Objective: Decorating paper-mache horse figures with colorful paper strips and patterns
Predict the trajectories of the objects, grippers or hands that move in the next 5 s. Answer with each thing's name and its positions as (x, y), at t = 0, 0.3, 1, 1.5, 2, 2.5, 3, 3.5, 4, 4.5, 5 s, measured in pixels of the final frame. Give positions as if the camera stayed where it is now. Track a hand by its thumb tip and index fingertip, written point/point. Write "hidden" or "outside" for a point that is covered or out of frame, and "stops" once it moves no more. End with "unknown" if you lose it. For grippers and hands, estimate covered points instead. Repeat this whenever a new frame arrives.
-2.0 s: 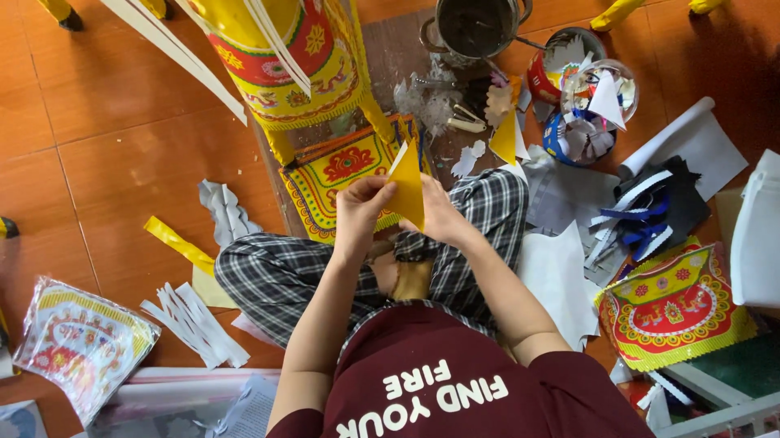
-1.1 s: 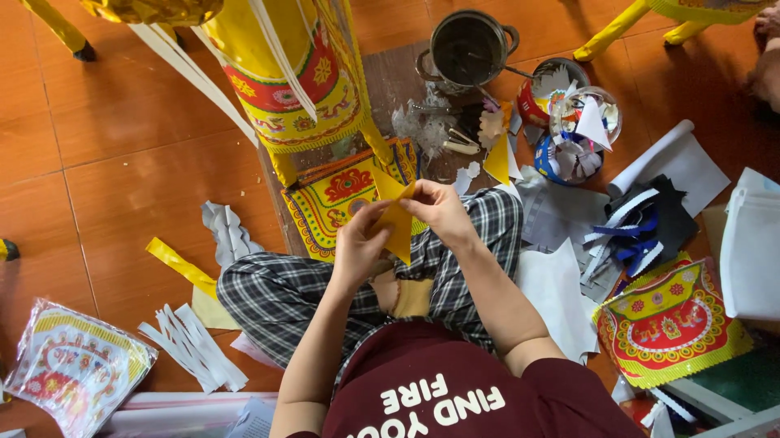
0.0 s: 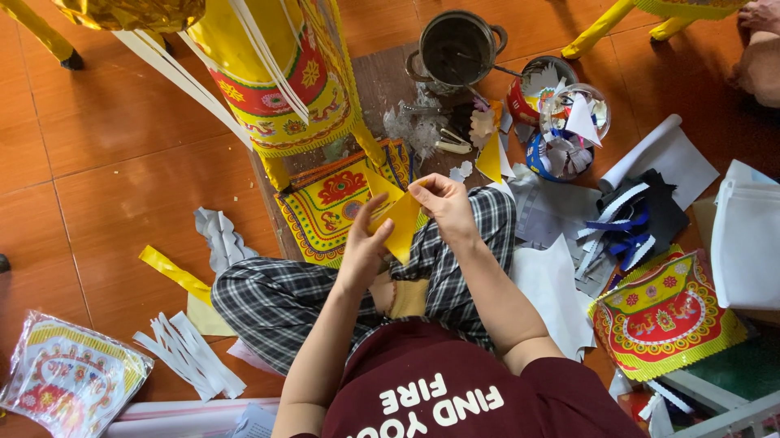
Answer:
folded yellow paper triangle: (400, 224) (398, 208) (399, 208) (395, 210) (396, 216) (394, 217) (397, 224) (404, 232) (400, 246) (409, 228) (407, 203)
left hand: (397, 222)/(389, 196) (401, 210)/(402, 206) (398, 209)/(398, 209) (392, 210)/(390, 213) (394, 218)/(394, 216) (389, 223)/(392, 218) (389, 230)/(395, 222) (393, 256)/(403, 240) (409, 231)/(409, 249) (413, 232)/(410, 249) (410, 216)/(414, 226)
right hand: (410, 188)/(411, 186) (419, 180)/(421, 181) (419, 181)/(421, 182) (419, 195)/(421, 188) (426, 205)/(424, 199) (427, 208)/(424, 202) (434, 210)/(431, 208) (436, 212)/(432, 214) (428, 218)/(422, 229) (430, 216)/(418, 227) (408, 203)/(406, 200)

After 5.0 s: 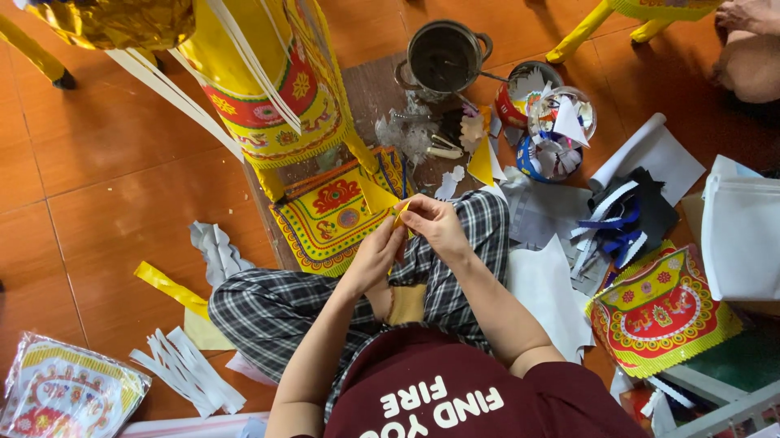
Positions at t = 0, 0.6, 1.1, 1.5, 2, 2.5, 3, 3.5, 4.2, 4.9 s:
folded yellow paper triangle: (399, 215) (399, 216) (393, 231) (399, 232) (400, 231) (405, 224) (401, 234) (378, 206) (378, 212) (375, 223)
left hand: (402, 227)/(407, 238) (398, 219)/(406, 238) (389, 215)/(401, 225) (392, 225)/(392, 219) (391, 234)/(393, 236) (387, 241)/(388, 244) (398, 233)/(397, 234) (374, 209)/(372, 203) (376, 213)/(376, 205) (370, 216)/(374, 221)
right hand: (400, 215)/(398, 212) (403, 202)/(399, 208) (394, 205)/(389, 203) (397, 211)/(397, 215) (400, 207)/(401, 210) (410, 195)/(411, 200) (419, 187)/(418, 194) (390, 234)/(385, 215) (395, 229)/(386, 211) (392, 245)/(382, 221)

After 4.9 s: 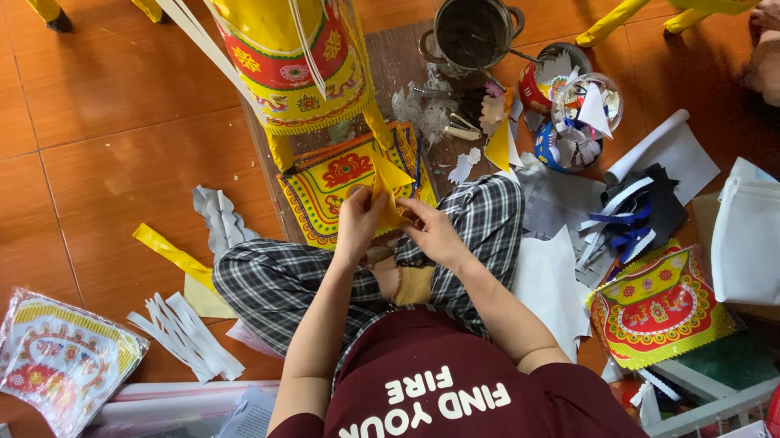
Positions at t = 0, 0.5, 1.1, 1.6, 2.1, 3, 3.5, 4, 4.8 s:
folded yellow paper triangle: (385, 204) (407, 226) (408, 209) (400, 193) (403, 189) (402, 202) (400, 206) (401, 208) (397, 187)
left hand: (382, 196)/(385, 201) (399, 226)/(399, 222) (398, 219)/(404, 207) (389, 204)/(396, 194) (390, 198)/(389, 204) (387, 201)/(390, 197) (392, 203)/(394, 191) (394, 211)/(396, 195) (388, 211)/(394, 184)
right hand: (402, 228)/(394, 202) (404, 188)/(406, 194) (429, 167)/(427, 151) (410, 194)/(409, 195) (417, 189)/(421, 186) (416, 197)/(414, 190) (413, 204)/(411, 200) (410, 206)/(409, 202) (397, 214)/(394, 211)

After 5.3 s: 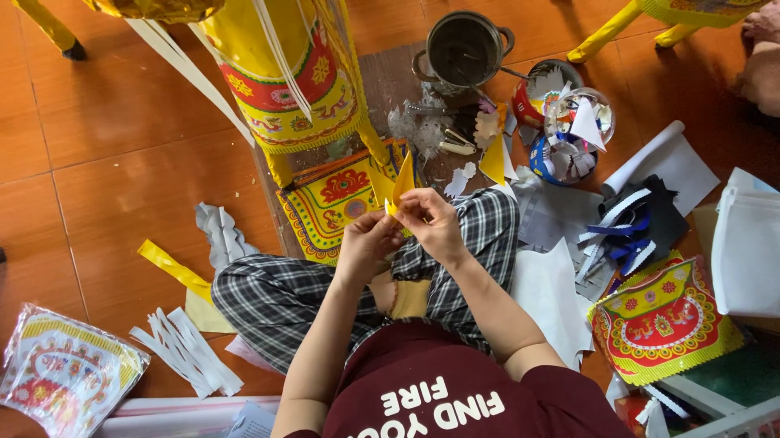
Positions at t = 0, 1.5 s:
folded yellow paper triangle: (401, 186) (408, 212)
left hand: (389, 219)/(393, 220) (394, 234)/(397, 237)
right hand: (399, 214)/(401, 199) (416, 175)/(415, 178)

